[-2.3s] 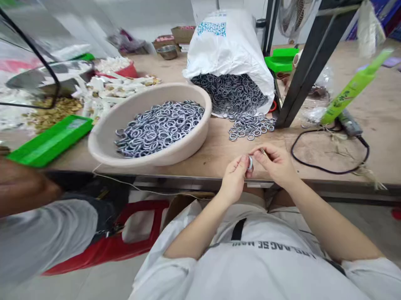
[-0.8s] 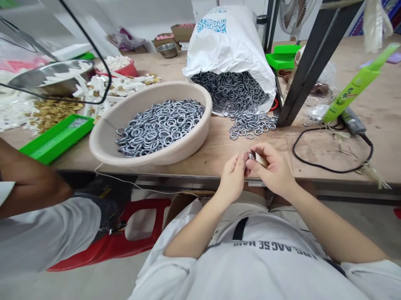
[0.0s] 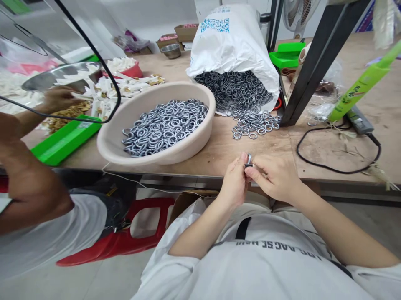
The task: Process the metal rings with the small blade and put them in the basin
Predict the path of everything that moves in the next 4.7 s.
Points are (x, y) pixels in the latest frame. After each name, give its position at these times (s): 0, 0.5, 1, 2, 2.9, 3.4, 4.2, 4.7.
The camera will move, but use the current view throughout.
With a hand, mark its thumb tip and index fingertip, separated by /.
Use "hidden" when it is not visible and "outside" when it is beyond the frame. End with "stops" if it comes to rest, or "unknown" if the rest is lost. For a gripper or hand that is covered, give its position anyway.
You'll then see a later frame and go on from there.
small blade with taped handle: (250, 167) (261, 131) (256, 146) (266, 157) (260, 171) (273, 144) (271, 147) (271, 158)
silver metal ring: (249, 160) (225, 157) hidden hidden hidden hidden hidden hidden
silver metal ring: hidden hidden (249, 154) (260, 170) (258, 164) (170, 116) hidden hidden
silver metal ring: hidden hidden hidden hidden hidden hidden (255, 148) (261, 155)
left hand: (250, 152)/(247, 166) (221, 150)/(227, 167) (244, 155)/(243, 154) (262, 161)/(263, 172) (258, 158)/(255, 172) (169, 125)/(176, 116) (254, 142)/(253, 147) (263, 147)/(262, 156)
right hand: (248, 169)/(258, 176) (256, 132)/(262, 139) (248, 149)/(254, 157) (257, 165)/(261, 165) (260, 174)/(271, 182) (275, 145)/(280, 159) (261, 149)/(261, 144) (256, 162)/(260, 154)

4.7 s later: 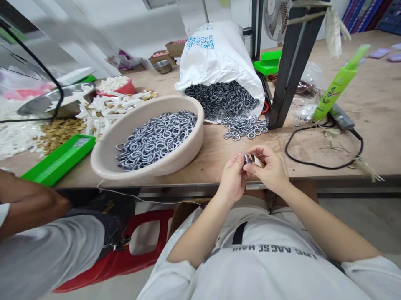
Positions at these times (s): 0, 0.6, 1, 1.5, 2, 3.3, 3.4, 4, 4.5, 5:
small blade with taped handle: (257, 161) (246, 168) (250, 165) (259, 150) (259, 162) (267, 159) (265, 158) (260, 159) (249, 167) (250, 167)
silver metal ring: (247, 158) (243, 163) (245, 165) (249, 171) (245, 164) (251, 158) (250, 159) (249, 161) stops
left hand: (246, 151)/(249, 160) (243, 151)/(244, 165) (242, 154)/(247, 167) (245, 156)/(250, 169) (240, 155)/(243, 160) (256, 165)/(252, 151) (254, 163)/(251, 152) (246, 155)/(248, 169) (243, 154)/(246, 169) (244, 154)/(245, 170)
right hand: (242, 166)/(247, 158) (246, 172)/(255, 179) (252, 166)/(261, 176) (258, 155)/(267, 167) (249, 167)/(250, 164) (255, 158)/(252, 157) (254, 157)/(253, 162) (249, 160)/(250, 155) (248, 171)/(258, 179) (247, 171)/(256, 180)

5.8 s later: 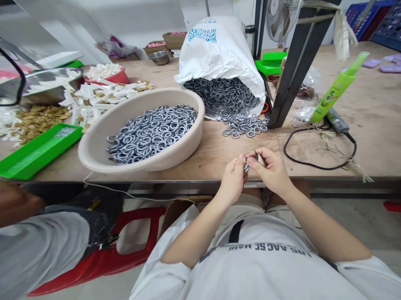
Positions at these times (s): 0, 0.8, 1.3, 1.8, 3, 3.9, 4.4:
small blade with taped handle: (259, 157) (265, 152) (267, 149) (266, 149) (264, 151) (258, 150) (249, 163)
silver metal ring: (246, 167) (264, 156) hidden hidden hidden hidden hidden
silver metal ring: hidden hidden hidden hidden (253, 154) (249, 160) (246, 157)
left hand: (247, 155)/(248, 169) (305, 158)/(344, 161) (242, 117)/(244, 113) unknown

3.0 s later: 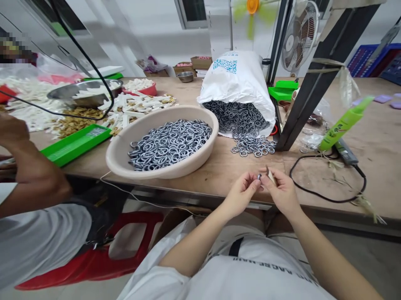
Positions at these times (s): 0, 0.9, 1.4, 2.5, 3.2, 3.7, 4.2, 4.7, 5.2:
small blade with taped handle: (271, 175) (264, 174) (254, 184) (268, 174) (267, 175) (269, 174) (278, 187) (280, 192) (279, 191)
left hand: (261, 180)/(259, 183) (257, 178)/(258, 185) (250, 172)/(250, 187) (236, 150)/(241, 147) (237, 151)/(235, 150) (240, 157)/(239, 158) (268, 190)/(267, 195) (266, 190)/(270, 210) (268, 185)/(268, 197)
right hand: (262, 177)/(261, 173) (256, 177)/(253, 180) (254, 189)/(255, 194) (267, 177)/(270, 187) (267, 178)/(269, 187) (268, 178)/(268, 182) (267, 186)/(266, 190) (268, 189)/(264, 184) (270, 187)/(263, 179)

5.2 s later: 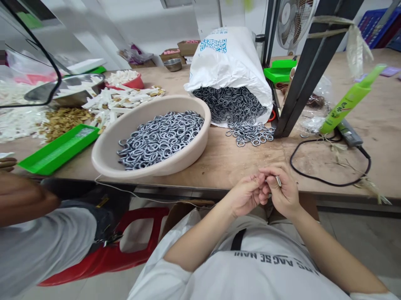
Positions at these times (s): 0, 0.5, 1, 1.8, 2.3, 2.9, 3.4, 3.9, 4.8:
small blade with taped handle: (278, 181) (281, 162) (265, 171) (274, 163) (280, 168) (281, 167) (271, 171) (271, 174) (276, 159)
silver metal ring: hidden (264, 176) (256, 171) (256, 180) hidden hidden hidden hidden hidden
silver metal ring: hidden hidden hidden hidden hidden hidden (263, 170) (258, 173) (187, 143)
left hand: (266, 175)/(267, 187) (262, 170)/(262, 180) (255, 165)/(255, 179) (260, 177)/(257, 194) (186, 141)/(185, 131) (229, 137)/(231, 137) (263, 170)/(260, 169) (258, 166)/(257, 184) (186, 147)/(194, 147)
right hand: (269, 177)/(261, 169) (266, 165)/(257, 163) (263, 174)/(260, 176) (272, 168)/(271, 175) (270, 166)/(271, 173) (273, 165)/(273, 172) (263, 174)/(262, 165) (267, 178)/(267, 181) (277, 161)/(283, 174)

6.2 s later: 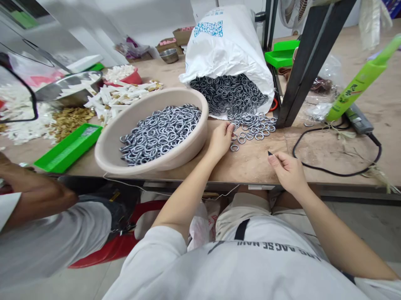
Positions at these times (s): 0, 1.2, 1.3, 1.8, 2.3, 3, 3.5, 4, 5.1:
small blade with taped handle: (271, 154) (262, 163) (269, 152) (272, 166) (270, 156) (258, 171) (244, 149) (245, 139) (253, 168)
silver metal ring: hidden (257, 172) (266, 183) (253, 163) (259, 167) (257, 165) (228, 166) hidden hidden
silver metal ring: (234, 148) (234, 148) (234, 148) (234, 148) (234, 148) (234, 148) (234, 148) (234, 148) (248, 166)
left hand: (234, 126)/(236, 130) (260, 167)/(255, 181) (263, 171)/(259, 187) (251, 158)/(259, 163) (257, 160)/(259, 168) (256, 159)/(252, 171) (230, 162)/(234, 163) (226, 149)/(228, 150) (249, 158)/(247, 172)
right hand: (269, 158)/(274, 167) (261, 165)/(274, 176) (268, 157)/(276, 171) (260, 166)/(259, 163) (260, 159)/(261, 161) (256, 177)/(265, 184) (239, 153)/(241, 147) (245, 143)/(247, 143) (253, 173)/(259, 181)

